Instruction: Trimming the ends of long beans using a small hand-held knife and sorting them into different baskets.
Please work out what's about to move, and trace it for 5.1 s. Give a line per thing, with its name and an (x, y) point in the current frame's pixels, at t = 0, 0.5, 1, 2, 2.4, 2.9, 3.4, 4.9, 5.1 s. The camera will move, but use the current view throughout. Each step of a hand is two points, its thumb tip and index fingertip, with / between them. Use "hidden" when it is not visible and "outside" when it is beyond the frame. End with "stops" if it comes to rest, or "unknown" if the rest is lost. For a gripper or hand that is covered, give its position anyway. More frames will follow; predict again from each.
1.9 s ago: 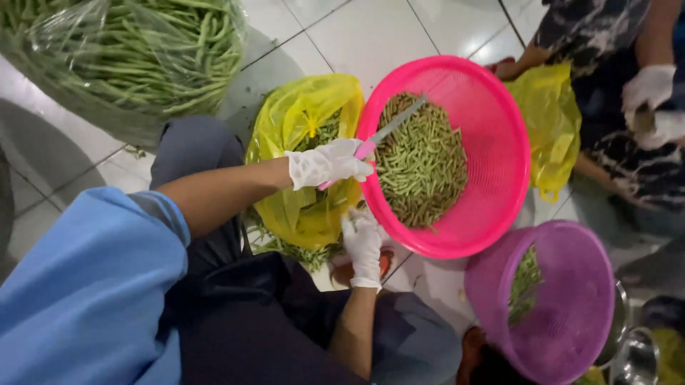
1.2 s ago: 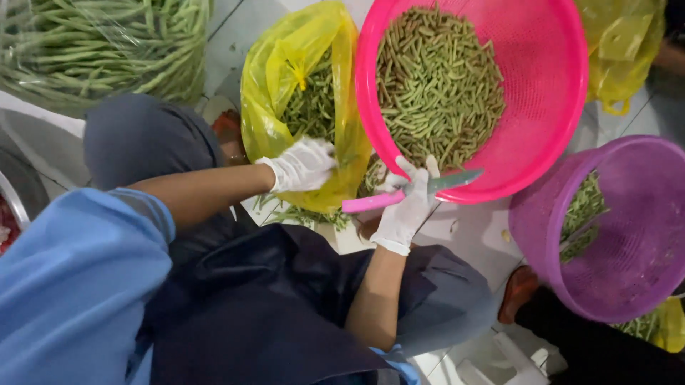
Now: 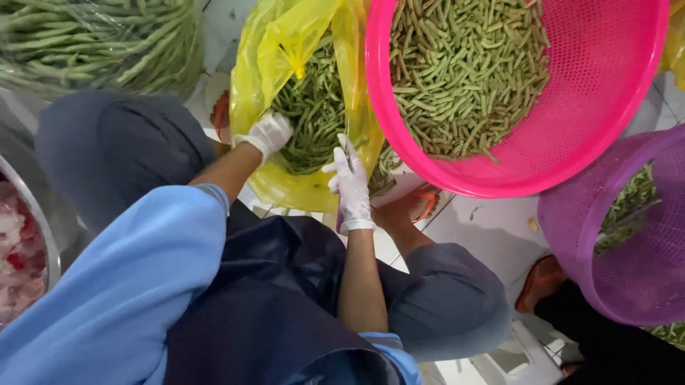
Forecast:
pink-handled knife: (344, 192) (357, 176) (363, 170) (360, 170) (360, 176) (361, 180) (376, 189) (380, 237) (358, 229)
yellow plastic bag of beans: (306, 105) (305, 101) (299, 94) (301, 93) (298, 90) (294, 94) (302, 103) stops
green bean: hidden hidden hidden hidden hidden hidden hidden (354, 125) (351, 146)
left hand: (283, 125)/(286, 123) (302, 130)/(298, 128) (248, 131)/(253, 114) (281, 71)/(267, 78) (303, 91)/(292, 87) (308, 94)/(297, 82) (349, 133)/(331, 118) (357, 147)/(364, 119) (347, 157)/(359, 135)
right hand: (338, 150)/(344, 139) (361, 145)/(365, 128) (371, 145)/(368, 129) (362, 148)/(363, 131) (358, 147)/(358, 131) (359, 151)/(359, 134) (379, 158)/(380, 140) (371, 199)/(401, 158) (340, 191)/(373, 148)

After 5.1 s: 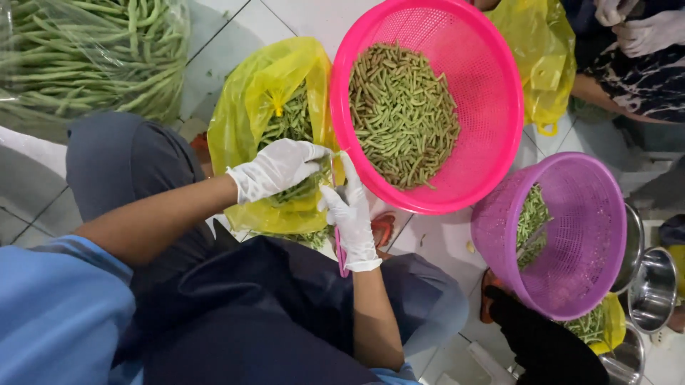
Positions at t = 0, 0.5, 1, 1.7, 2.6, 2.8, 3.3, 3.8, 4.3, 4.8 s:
pink-handled knife: (337, 219) (330, 213) (338, 212) (332, 208) (326, 216) (330, 218) (332, 216) (340, 217) (345, 220) (398, 220)
green bean: (324, 158) (323, 160) (328, 164) (306, 121) (314, 142) (316, 146) (314, 137) (305, 124) (333, 170) (394, 175)
left hand: (322, 167)/(330, 150) (321, 170)/(325, 159) (325, 172)/(328, 160) (311, 107)/(307, 111) (329, 138)/(325, 138) (334, 142)/(330, 140) (322, 140)/(326, 126) (318, 122)/(317, 119) (336, 185)/(336, 175) (298, 190)/(296, 184)
right hand: (321, 186)/(344, 153) (319, 180)/(333, 159) (346, 169)/(339, 166) (320, 187)/(342, 156) (327, 180)/(342, 161) (335, 180)/(343, 165) (336, 183)/(337, 163) (334, 186)/(346, 157) (341, 187)/(349, 161) (414, 189)/(420, 171)

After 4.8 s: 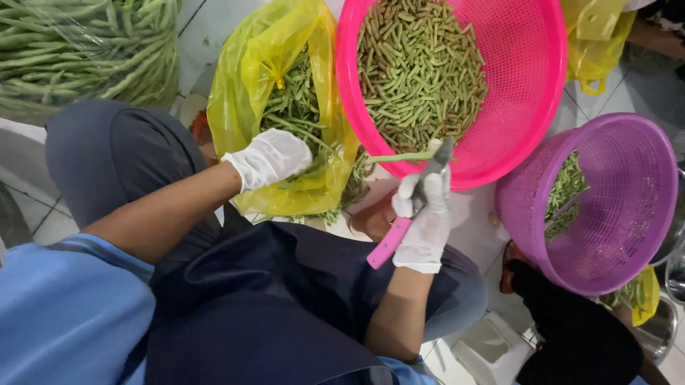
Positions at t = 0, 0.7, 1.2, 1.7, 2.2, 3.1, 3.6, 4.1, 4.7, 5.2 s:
pink-handled knife: (411, 209) (367, 207) (376, 204) (400, 197) (406, 202) (367, 199) (351, 209) (353, 211) (333, 210) (342, 210)
green bean: (407, 157) (372, 149) (402, 142) hidden hidden hidden hidden hidden hidden hidden
green bean: hidden hidden hidden hidden hidden (345, 130) (335, 158) (308, 115) (304, 107) (327, 132)
left hand: (303, 171)/(302, 165) (347, 170)/(359, 148) (377, 161)/(389, 139) (403, 140)/(413, 120) (314, 138)/(312, 143) (340, 141)/(360, 120) (328, 153)/(343, 140) (318, 101)/(316, 89) (314, 100)/(309, 88) (340, 119)/(332, 106)
right hand: (429, 173)/(437, 152) (360, 173)/(388, 139) (376, 162)/(399, 138) (419, 150)/(436, 140) (426, 162)/(449, 142) (358, 160)/(380, 133) (345, 165)/(352, 149) (355, 167)/(351, 158) (318, 182)/(337, 147) (344, 167)/(345, 154)

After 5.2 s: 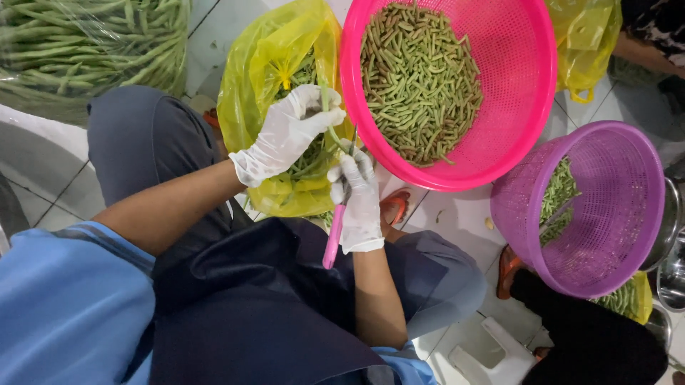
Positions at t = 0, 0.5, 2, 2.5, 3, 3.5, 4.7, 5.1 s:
pink-handled knife: (342, 200) (354, 201) (392, 188) (423, 170) (406, 162) (426, 173) (364, 182) (356, 185)
green bean: (330, 123) (314, 101) (419, 129) (423, 108) (422, 101) hidden hidden hidden
left hand: (344, 109)/(336, 97) (329, 87)/(322, 74) (392, 155)/(408, 132) (412, 121)/(422, 75) (399, 117)/(419, 69) (402, 99)/(415, 78) (342, 136)/(345, 127) (335, 147)/(336, 135)
right hand: (345, 158)/(346, 146) (356, 155)/(343, 145) (398, 143)/(413, 128) (426, 124)/(435, 108) (403, 125)/(416, 106) (433, 122)/(465, 102) (341, 149)/(352, 117) (342, 140)/(345, 124)

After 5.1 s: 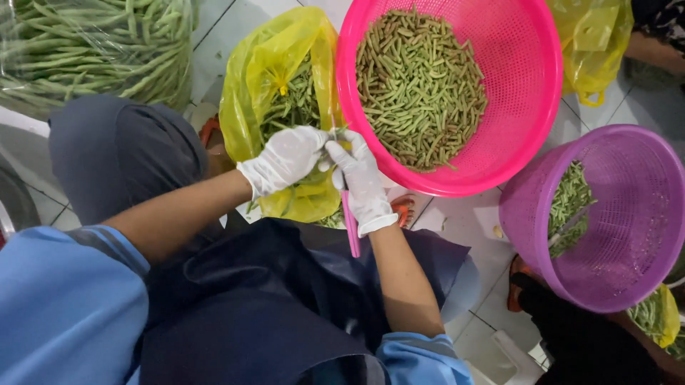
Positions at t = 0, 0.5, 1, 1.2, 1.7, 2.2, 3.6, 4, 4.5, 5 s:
pink-handled knife: (345, 189) (342, 185) (340, 180) (342, 179) (342, 181) (350, 182) (359, 179) (382, 184) (350, 182) (377, 184)
green bean: (333, 134) (307, 104) (317, 111) (316, 109) (307, 99) (321, 140) (320, 112) (314, 100) (338, 108) (388, 116)
left hand: (325, 152)/(327, 139) (297, 83)/(303, 79) (299, 93)/(304, 87) (299, 90)/(305, 83) (324, 112)/(325, 91) (329, 128)/(341, 126) (329, 123)/(335, 108) (316, 120)/(318, 101) (332, 125)/(329, 110) (378, 129)/(380, 116)
right hand: (329, 144)/(333, 128) (330, 147)/(336, 117) (331, 143)/(339, 113) (336, 141)/(342, 112) (333, 141)/(341, 114) (351, 136)/(341, 121) (349, 133)/(348, 106) (377, 138)/(393, 97) (331, 147)/(344, 112) (371, 141)/(381, 119)

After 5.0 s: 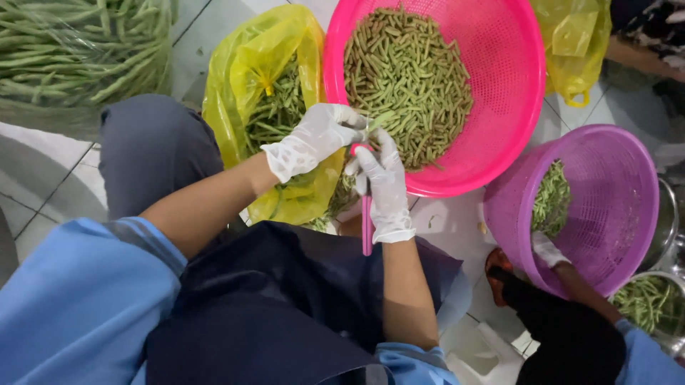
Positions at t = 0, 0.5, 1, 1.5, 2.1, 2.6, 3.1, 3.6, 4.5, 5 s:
pink-handled knife: (366, 191) (390, 180) (420, 186) (407, 192) (362, 189) (356, 191) (344, 178) (339, 181) (339, 178) (346, 193)
green bean: hidden hidden hidden hidden (334, 124) (337, 134) (296, 77) (305, 89) (304, 78) (317, 90)
left hand: (367, 136)/(368, 123) (388, 137)/(394, 128) (340, 122)/(337, 130) (292, 136)/(291, 136) (332, 132)/(342, 113) (332, 137)/(340, 118) (300, 64)/(304, 54) (304, 71)/(309, 69) (327, 95)/(327, 78) (326, 106)/(325, 90)
right hand: (360, 149)/(370, 126) (395, 135)/(395, 130) (436, 142)/(446, 131) (411, 149)/(435, 127) (341, 158)/(355, 120) (343, 145)/(349, 119) (327, 152)/(342, 110) (315, 165)/(334, 114) (325, 148)/(335, 119) (328, 163)/(329, 122)

